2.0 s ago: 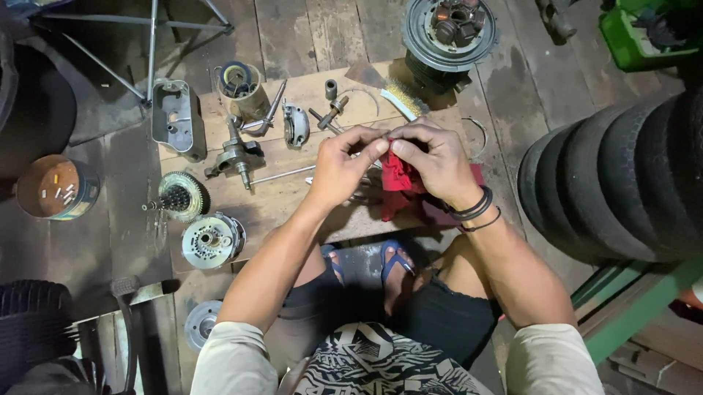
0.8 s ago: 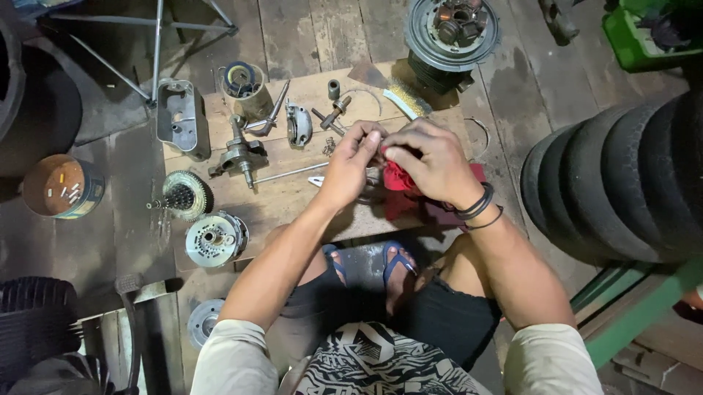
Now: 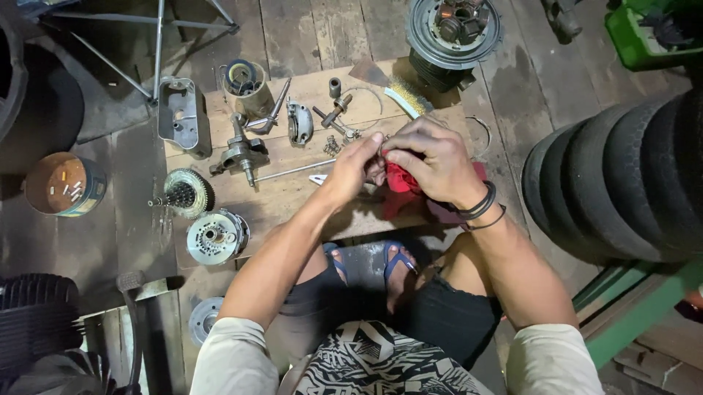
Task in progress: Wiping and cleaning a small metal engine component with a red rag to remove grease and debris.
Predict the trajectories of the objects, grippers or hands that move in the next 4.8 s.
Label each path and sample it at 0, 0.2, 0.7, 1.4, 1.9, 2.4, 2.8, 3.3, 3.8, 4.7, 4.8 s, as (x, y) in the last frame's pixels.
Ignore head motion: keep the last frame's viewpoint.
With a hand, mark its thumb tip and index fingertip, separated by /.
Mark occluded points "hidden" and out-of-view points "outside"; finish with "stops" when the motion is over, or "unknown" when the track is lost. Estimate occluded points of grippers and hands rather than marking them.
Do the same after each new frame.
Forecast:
red rag: (401, 183) (400, 175) (406, 171) (411, 162) (403, 162) (410, 148) (411, 154) (395, 178) (413, 161) (406, 155) (406, 160)
small steel bushing ring: (381, 154) (381, 141) (386, 147) (400, 165) (387, 145) (389, 143) (391, 145) (387, 144) (380, 147) (280, 141) (227, 152)
left hand: (382, 127)/(389, 152) (381, 127)/(390, 123) (392, 160)/(384, 128) (406, 180)/(399, 154) (394, 157)/(386, 131) (398, 157)/(387, 129) (398, 158)/(384, 135) (397, 154)/(390, 146) (375, 141)/(386, 134) (293, 151)/(283, 128) (234, 164)/(223, 148)
right hand: (389, 151)/(385, 144) (389, 144)/(388, 137) (418, 129)/(414, 123) (425, 118)/(424, 114) (426, 116)/(433, 104) (432, 122)/(428, 115) (431, 122)/(432, 118) (395, 142)/(391, 137) (437, 116)/(430, 114) (429, 108)/(425, 107) (420, 110)/(421, 110)

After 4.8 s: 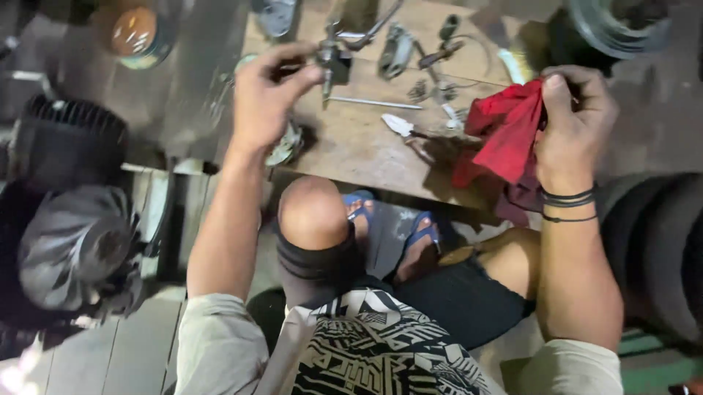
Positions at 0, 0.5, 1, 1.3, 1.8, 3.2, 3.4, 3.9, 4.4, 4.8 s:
red rag: (503, 132) (449, 140) (452, 141) (449, 139) (450, 141) (537, 106) (523, 116) (490, 130) (480, 130) (486, 130)
small steel bushing ring: (320, 59) (278, 159) (274, 158) (273, 157) hidden (283, 150) stops
left hand: (322, 76)/(315, 54) (286, 163)/(281, 150) (283, 166)/(275, 147) (280, 164)/(277, 151) (267, 161)/(271, 164) (420, 103)/(419, 114) (434, 109)/(424, 119) (482, 102)/(489, 79) (481, 107)/(501, 70) (482, 111)/(494, 80)
right hand: (550, 77)/(547, 78) (467, 81)/(467, 79) (472, 83)/(475, 79) (472, 84)/(470, 81) (468, 87)/(468, 84) (590, 95)/(619, 53) (557, 89)/(577, 60) (514, 97)/(515, 83) (494, 102)/(506, 80) (497, 101)/(508, 86)

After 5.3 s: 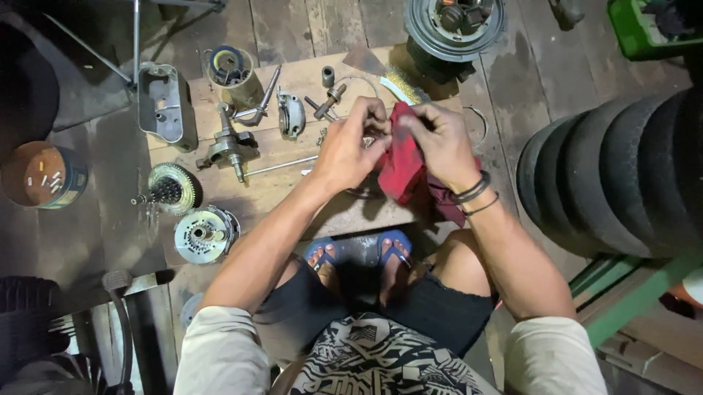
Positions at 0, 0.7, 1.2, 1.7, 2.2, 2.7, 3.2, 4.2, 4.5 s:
red rag: (402, 157) (398, 159) (400, 163) (400, 173) (397, 168) (397, 164) (401, 173) (422, 105) (421, 103)
small round brass cap: hidden (389, 120) (396, 123) (390, 147) (390, 132) (395, 123) (394, 144) (380, 118) (380, 117)
left hand: (387, 144)/(384, 121) (396, 130)/(388, 103) (392, 125)/(386, 110) (390, 151)/(389, 138) (389, 139)/(384, 107) (392, 123)/(384, 111) (397, 158)/(392, 147) (373, 117)/(374, 104) (381, 127)/(376, 104)
right hand: (397, 124)/(402, 126) (403, 125)/(406, 114) (409, 126)/(413, 123) (400, 148)/(401, 146) (405, 132)/(401, 132) (409, 125)/(409, 125) (410, 137)/(408, 137) (427, 114)/(465, 67) (419, 127)/(463, 69)

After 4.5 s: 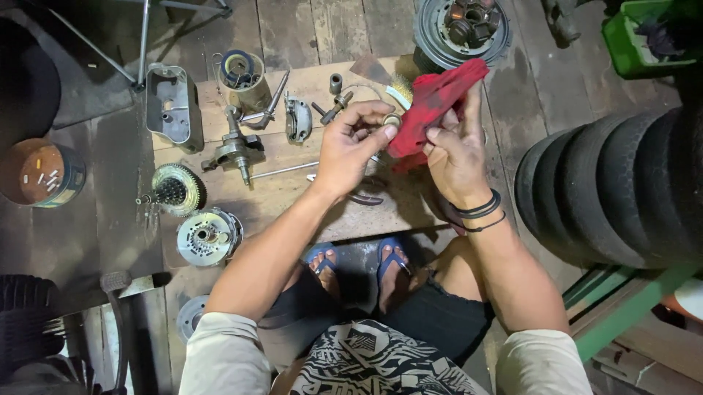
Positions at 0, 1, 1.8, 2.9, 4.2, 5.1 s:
red rag: (431, 110) (433, 114) (399, 164) (425, 136) (419, 136) (420, 143)
small round brass cap: (392, 122) (399, 126) hidden (406, 133) (398, 131) (403, 138)
left hand: (392, 132)/(389, 110) (399, 134)/(394, 117) (385, 191)/(391, 157) (402, 137)/(404, 126) (394, 135)/(394, 121) (402, 152)/(393, 125)
right hand: (429, 133)/(472, 78) (415, 134)/(473, 81) (395, 183)/(397, 121) (424, 138)/(449, 98) (413, 134)/(436, 103) (423, 142)/(440, 112)

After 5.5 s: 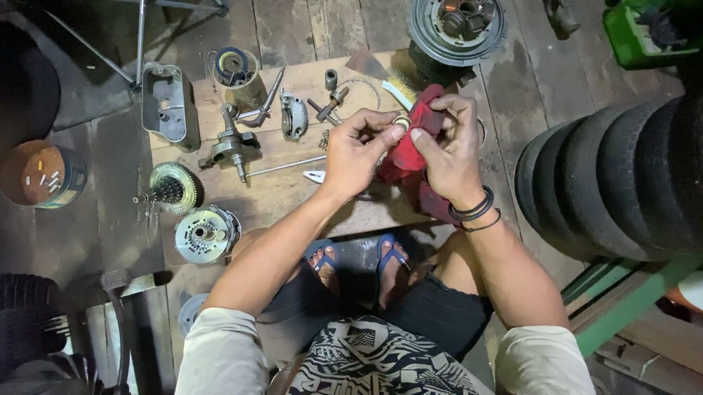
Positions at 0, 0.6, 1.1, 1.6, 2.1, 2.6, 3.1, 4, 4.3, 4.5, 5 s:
red rag: (417, 134) (409, 153) (414, 141) (419, 134) (433, 132) (423, 134) (420, 137) (421, 131) (421, 135) (423, 131) (419, 137)
small round brass cap: (401, 123) (393, 162) (396, 139) (400, 126) (399, 133) (405, 131) (400, 142) (404, 147) (406, 149) (406, 143) (405, 151)
left hand: (401, 130)/(394, 116) (394, 166)/(393, 153) (391, 150)/(388, 127) (400, 132)/(393, 119) (399, 135)/(397, 121) (406, 138)/(402, 126) (402, 151)/(392, 116) (410, 160)/(399, 95) (409, 157)/(396, 83) (406, 151)/(390, 75) (412, 159)/(396, 84)
right hand: (419, 129)/(441, 106) (404, 161)/(410, 125) (410, 142)/(428, 116) (413, 129)/(439, 110) (438, 118)/(464, 97) (424, 126)/(445, 106) (419, 136)/(435, 109) (407, 137)/(422, 109) (411, 135)/(423, 105) (411, 134)/(420, 105) (408, 133)/(416, 102)

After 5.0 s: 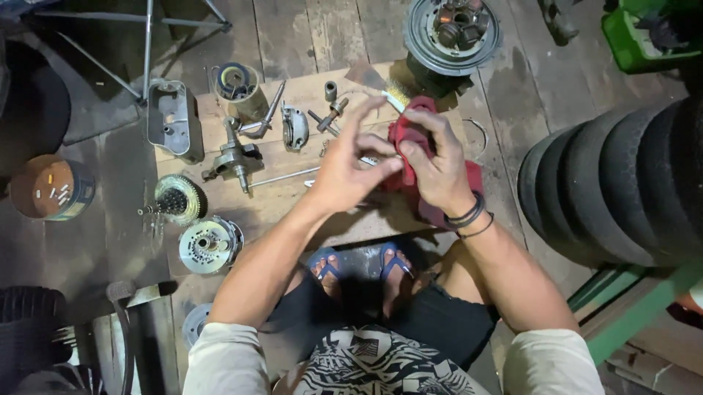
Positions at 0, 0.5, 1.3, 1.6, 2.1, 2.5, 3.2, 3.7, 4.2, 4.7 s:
red rag: (413, 143) (429, 129) (422, 135) (419, 131) (418, 136) (417, 133) (423, 132) stops
small round brass cap: (399, 157) (397, 145) (391, 145) (394, 152) (391, 145) (387, 143) (389, 148) (388, 145) (389, 150) (387, 154)
left hand: (407, 165)/(388, 91) (396, 150)/(374, 97) (390, 151)/(376, 123) (396, 155)/(383, 130) (389, 147)/(369, 124) (386, 148)/(362, 133) (388, 151)/(370, 142) (387, 151)/(374, 139) (387, 158)/(378, 141) (386, 160)/(382, 142)
right hand: (402, 139)/(410, 108) (413, 144)/(437, 106) (402, 147)/(426, 118) (407, 145)/(412, 132) (390, 159)/(403, 137) (400, 147)/(404, 136) (400, 152)/(400, 139) (398, 150)/(397, 139) (392, 156)/(391, 147) (395, 159)/(392, 150)

